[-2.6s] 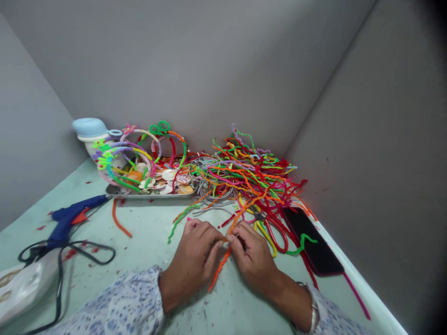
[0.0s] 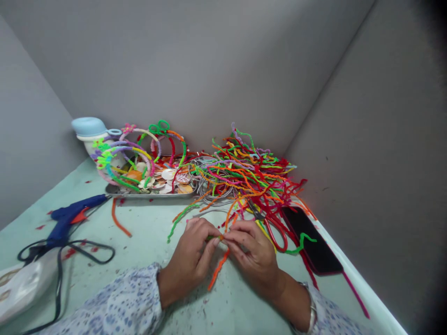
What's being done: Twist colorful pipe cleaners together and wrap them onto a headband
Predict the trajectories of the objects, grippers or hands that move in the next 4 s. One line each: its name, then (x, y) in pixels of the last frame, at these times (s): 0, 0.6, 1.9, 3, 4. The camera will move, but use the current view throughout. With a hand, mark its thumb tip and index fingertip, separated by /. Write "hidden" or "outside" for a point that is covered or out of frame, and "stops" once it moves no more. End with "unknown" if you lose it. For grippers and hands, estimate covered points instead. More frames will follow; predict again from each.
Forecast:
long orange pipe cleaner: (230, 208) (230, 210) (240, 211) (240, 214) (224, 239)

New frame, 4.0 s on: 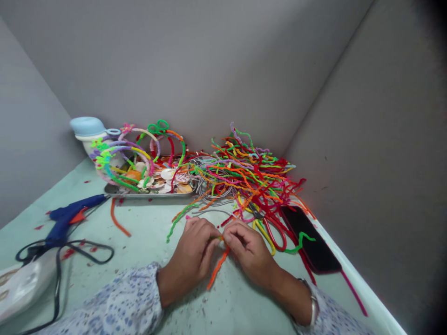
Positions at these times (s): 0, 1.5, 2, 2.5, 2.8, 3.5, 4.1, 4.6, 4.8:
long orange pipe cleaner: (223, 238) (221, 239) (235, 249) (237, 246) (230, 283) (288, 282) (267, 274) (263, 259) (258, 246)
thin metal headband: (214, 210) (214, 198) (214, 197) (216, 198) (213, 199) (218, 214) stops
left hand: (217, 241)/(222, 244) (203, 223)/(209, 219) (200, 221)/(205, 217) (201, 223)/(206, 218) (200, 222)/(205, 218) (213, 236)/(221, 236) (217, 240)/(222, 240) stops
right hand: (227, 234)/(227, 244) (220, 261)/(224, 249) (216, 295)/(214, 280) (221, 259)/(217, 242) (225, 276)/(215, 271) (232, 239)/(229, 238) (230, 240)/(224, 237) (229, 237)/(226, 237) (225, 240)/(225, 236)

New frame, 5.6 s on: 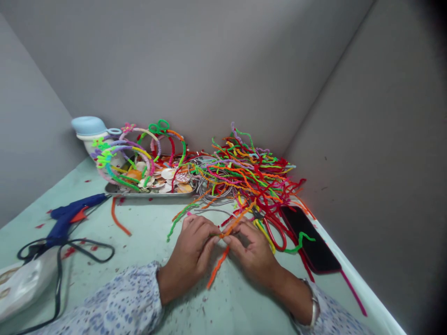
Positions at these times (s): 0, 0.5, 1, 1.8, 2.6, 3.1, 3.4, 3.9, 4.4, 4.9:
long orange pipe cleaner: (240, 218) (229, 210) (224, 209) (221, 208) (216, 210) (218, 215) (231, 215) (233, 214) (224, 240) (223, 238)
right hand: (226, 235)/(227, 238) (228, 233)/(229, 244) (228, 233)/(229, 243) (230, 235)/(229, 229) (226, 236)/(223, 230) (226, 235)/(224, 232) (224, 235)/(225, 236) (228, 233)/(227, 239) (228, 235)/(229, 244) (227, 235)/(225, 241)

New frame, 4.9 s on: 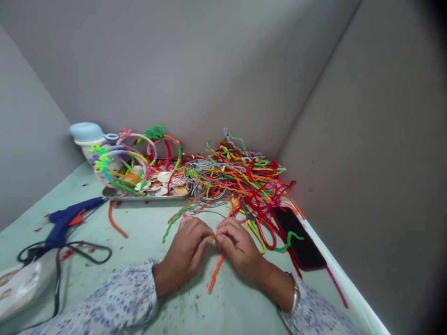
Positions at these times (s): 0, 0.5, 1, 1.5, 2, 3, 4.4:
long orange pipe cleaner: (215, 238) (225, 220) (215, 241) (232, 227) (239, 254) (249, 255) (231, 222)
thin metal headband: (209, 211) (211, 207) (207, 205) (205, 201) (210, 208) (211, 221) (207, 215)
left hand: (210, 238)/(215, 241) (202, 229)/(208, 224) (199, 226)/(206, 225) (191, 219)/(195, 215) (197, 229)/(204, 226) (209, 239)/(216, 240) (209, 239)/(215, 241)
right hand: (220, 235)/(218, 241) (232, 232)/(231, 224) (220, 248)/(214, 235) (217, 276)/(219, 256) (217, 242)/(209, 230) (219, 239)/(217, 234) (222, 238)/(218, 242)

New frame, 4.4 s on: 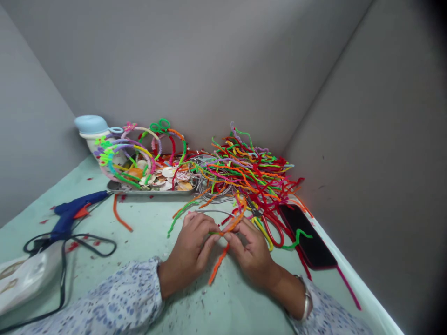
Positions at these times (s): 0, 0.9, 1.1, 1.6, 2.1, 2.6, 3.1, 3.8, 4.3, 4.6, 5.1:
long orange pipe cleaner: (239, 218) (235, 214) (234, 214) (232, 213) (230, 212) (231, 212) (227, 210) (222, 211) (223, 213) (229, 212) (231, 213)
right hand: (229, 233)/(225, 238) (227, 230)/(229, 240) (229, 229)/(230, 241) (228, 230)/(231, 242) (228, 233)/(233, 232) (228, 234)/(226, 233) (226, 234)/(225, 231) (226, 234)/(225, 231) (224, 235)/(224, 233) (226, 234)/(224, 233) (226, 235)/(224, 236)

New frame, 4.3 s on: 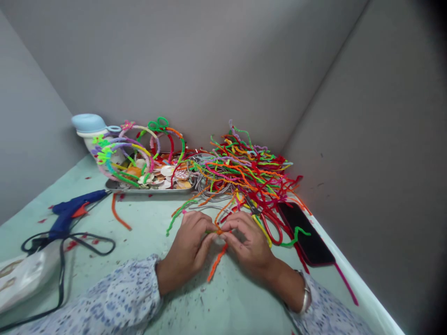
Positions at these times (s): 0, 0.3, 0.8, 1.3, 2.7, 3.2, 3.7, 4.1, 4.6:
long orange pipe cleaner: (221, 211) (227, 210) (229, 211) (230, 211) (222, 234) (220, 234) (216, 240) (235, 212) (240, 211)
thin metal headband: (212, 207) (212, 207) (212, 207) (212, 207) (213, 207) (212, 200) (209, 198) (208, 196) (213, 199)
left hand: (214, 233)/(220, 235) (215, 234)/(220, 235) (214, 234)/(220, 235) (214, 235)/(220, 236) (213, 230)/(217, 234) (204, 222)/(209, 222) (202, 219)/(206, 219) (198, 214)/(201, 214) (203, 221)/(207, 219)
right hand: (223, 233)/(222, 231) (224, 232)/(222, 230) (224, 232)/(222, 234) (224, 232)/(224, 236) (230, 226)/(228, 221) (218, 245)/(217, 227) (215, 264)/(215, 247) (215, 272)/(212, 256) (215, 246)/(209, 223)

